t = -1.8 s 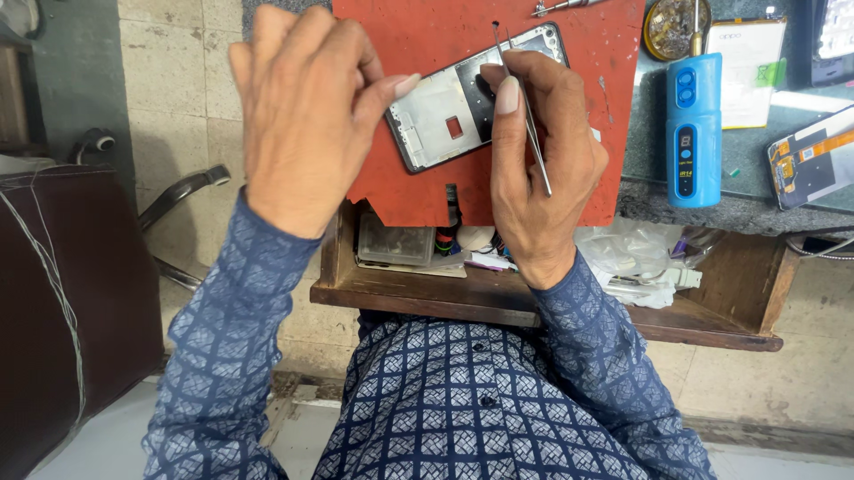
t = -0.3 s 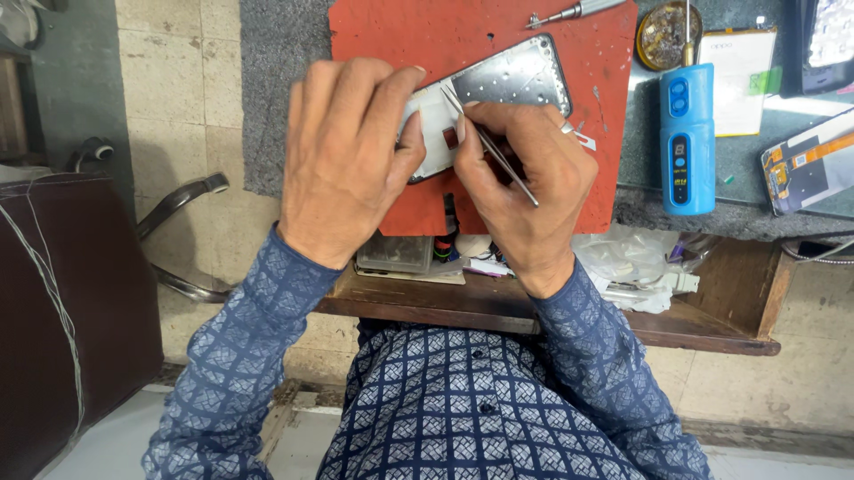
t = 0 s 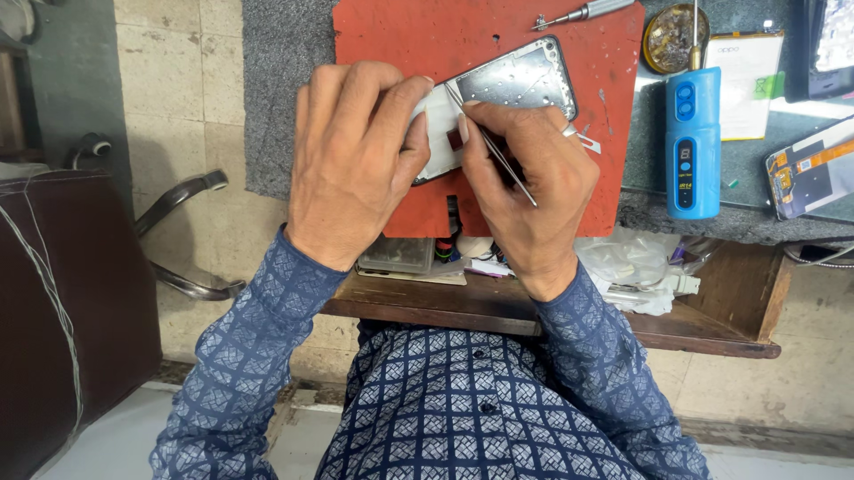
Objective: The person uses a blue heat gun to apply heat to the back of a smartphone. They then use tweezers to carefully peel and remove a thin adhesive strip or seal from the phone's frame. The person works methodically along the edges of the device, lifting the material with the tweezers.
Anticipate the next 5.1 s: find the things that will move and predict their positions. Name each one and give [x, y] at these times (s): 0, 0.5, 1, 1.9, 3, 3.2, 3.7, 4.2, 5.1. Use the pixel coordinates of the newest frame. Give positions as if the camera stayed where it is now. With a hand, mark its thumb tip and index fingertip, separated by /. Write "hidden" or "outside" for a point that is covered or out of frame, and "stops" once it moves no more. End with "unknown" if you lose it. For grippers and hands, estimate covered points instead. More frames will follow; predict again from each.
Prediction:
smartphone frame without screen: [483, 111] [485, 111] [484, 105] [494, 148] [492, 152] [494, 153] [507, 152] [492, 151] [482, 161]
metal tweezers: [494, 147] [508, 166] [589, 262] [607, 220] [592, 221] [598, 221] [589, 216] [585, 206] [607, 192]
left hand: [416, 124]/[417, 89] [438, 127]/[429, 86] [476, 203]/[448, 189] [489, 150]/[493, 117] [479, 162]/[503, 110] [478, 162]/[504, 110] [481, 170]/[521, 86] [483, 164]/[488, 81] [483, 159]/[474, 89]
right hand: [466, 126]/[469, 114] [471, 133]/[477, 126] [579, 242]/[572, 229] [591, 198]/[599, 188] [571, 192]/[577, 189] [574, 192]/[578, 193] [569, 187]/[577, 177] [567, 174]/[571, 166] [592, 168]/[595, 156]

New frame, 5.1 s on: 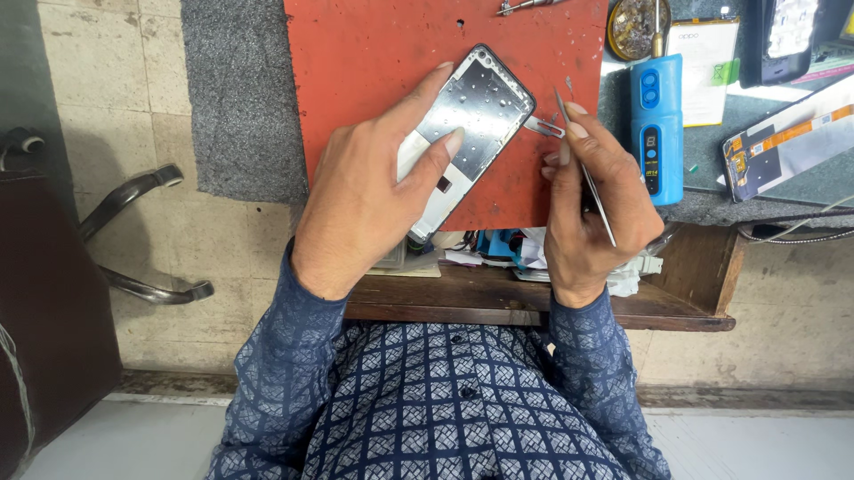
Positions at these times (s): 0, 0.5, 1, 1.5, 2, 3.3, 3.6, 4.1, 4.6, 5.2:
smartphone frame without screen: [456, 141] [465, 137] [463, 144] [467, 134] [464, 139] [461, 147] [469, 142] [470, 147] [488, 137] [413, 124]
metal tweezers: [584, 168] [559, 188] [552, 187] [551, 183] [552, 184] [551, 190] [563, 185] [583, 161] [595, 165] [495, 188]
left hand: [457, 139]/[444, 64] [465, 148]/[448, 61] [462, 145]/[442, 59] [467, 140]/[442, 52] [465, 141]/[439, 57] [461, 147]/[438, 62] [464, 149]/[446, 64] [465, 161]/[454, 72] [448, 169]/[467, 79] [371, 187]/[383, 80]
right hand: [569, 144]/[572, 132] [545, 159]/[546, 145] [542, 150]/[536, 136] [538, 153]/[539, 140] [539, 151]/[540, 140] [542, 156]/[535, 144] [545, 149]/[553, 145] [554, 136]/[561, 130] [558, 140]/[567, 141] [470, 175]/[472, 169]

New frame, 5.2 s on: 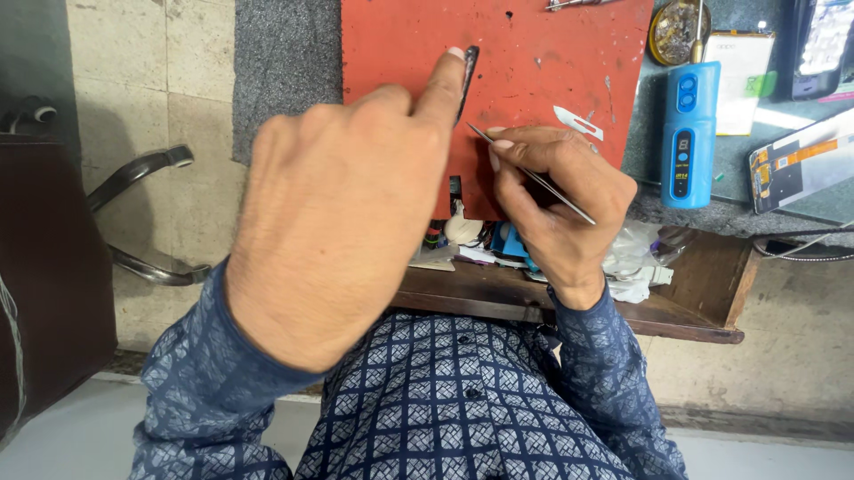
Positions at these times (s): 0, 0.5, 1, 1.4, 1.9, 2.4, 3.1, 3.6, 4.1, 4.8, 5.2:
smartphone frame without screen: [466, 91] [488, 67] stops
left hand: [412, 153]/[443, 41] [432, 161]/[463, 42] [418, 152]/[457, 42] [418, 151]/[461, 39] [414, 152]/[458, 39] [414, 156]/[459, 42] [418, 155]/[458, 43] stops

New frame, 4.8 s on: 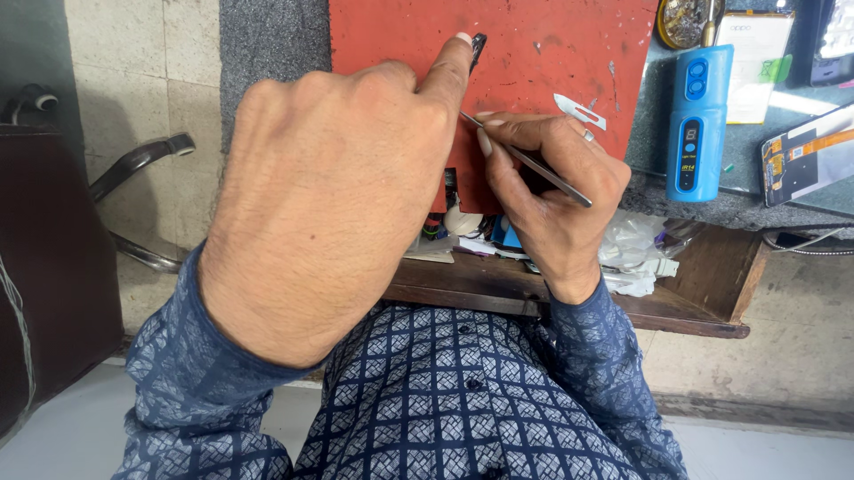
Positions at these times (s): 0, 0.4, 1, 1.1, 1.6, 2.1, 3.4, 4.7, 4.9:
metal tweezers: [526, 159] [531, 156] [527, 157] [528, 157] [524, 169] [526, 223] [511, 172] [524, 163] [520, 161]
right hand: [489, 138]/[497, 131] [492, 136]/[502, 129] [486, 140]/[493, 130] [486, 142]/[494, 137] [503, 139]/[514, 136] [509, 193]/[512, 182] [487, 157]/[494, 156] [489, 147]/[498, 148] [488, 140]/[499, 147]

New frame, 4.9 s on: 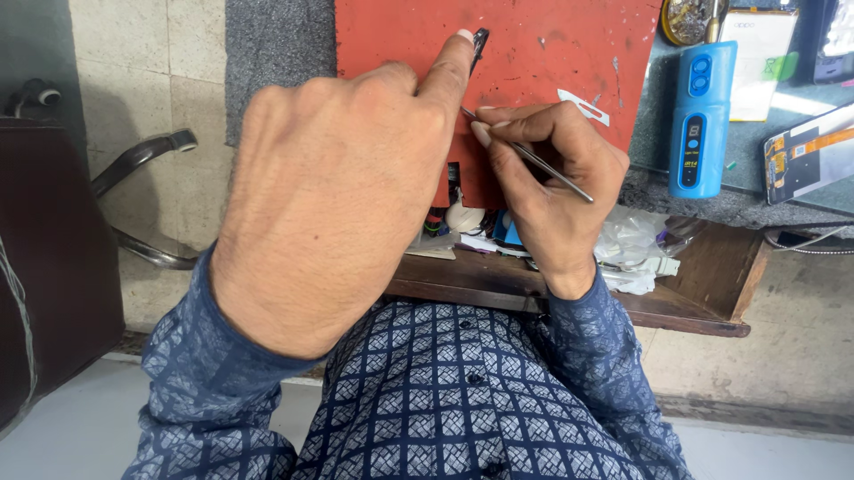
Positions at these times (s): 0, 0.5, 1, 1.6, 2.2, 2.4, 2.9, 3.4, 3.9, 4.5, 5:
smartphone frame without screen: [478, 52] [464, 80] [431, 111] [417, 115] stops
metal tweezers: [527, 155] [524, 161] [517, 163] [501, 171] [475, 202] [491, 193] [486, 194] [507, 163] [519, 153] [530, 139] [521, 161]
left hand: [414, 144]/[452, 22] [399, 146]/[445, 33] [408, 141]/[430, 52] [403, 146]/[408, 78] [403, 146]/[403, 80] [402, 144]/[406, 77] [402, 150]/[409, 74] [398, 150]/[404, 77] [398, 148]/[402, 72] [398, 144]/[401, 69] [400, 143]/[402, 64]
right hand: [495, 133]/[506, 141] [492, 140]/[497, 137] [485, 144]/[489, 137] [462, 149]/[474, 138] [440, 180]/[449, 172] [454, 170]/[462, 162] [450, 169]/[460, 166] [468, 149]/[475, 151] [479, 132]/[484, 135] [481, 131]/[486, 134] [475, 149]/[477, 142]

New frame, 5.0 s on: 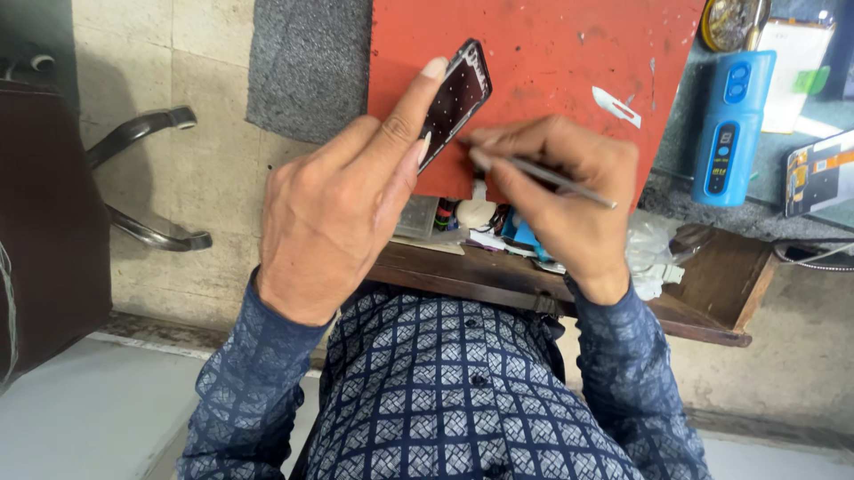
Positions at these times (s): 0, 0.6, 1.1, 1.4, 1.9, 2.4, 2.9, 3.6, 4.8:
smartphone frame without screen: [438, 124] [432, 125] [430, 120] [436, 116] [437, 115] [437, 113] [434, 119] [434, 116] [487, 50]
metal tweezers: [544, 173] [521, 194] [558, 154] [557, 151] [553, 155] [526, 187] [520, 188] [456, 265] [568, 188]
left hand: [421, 149]/[432, 70] [416, 145]/[428, 56] [416, 142]/[423, 55] [424, 144]/[431, 55] [423, 144]/[432, 57] [423, 140]/[432, 51] [423, 144]/[426, 61] [422, 137]/[421, 61] [465, 87]/outside
right hand: [496, 158]/[500, 151] [485, 168]/[486, 164] [512, 124]/[522, 119] [513, 123]/[521, 118] [506, 133]/[515, 134] [484, 157]/[491, 159] [474, 177]/[480, 177] [422, 239]/[426, 234] [527, 160]/[536, 146]

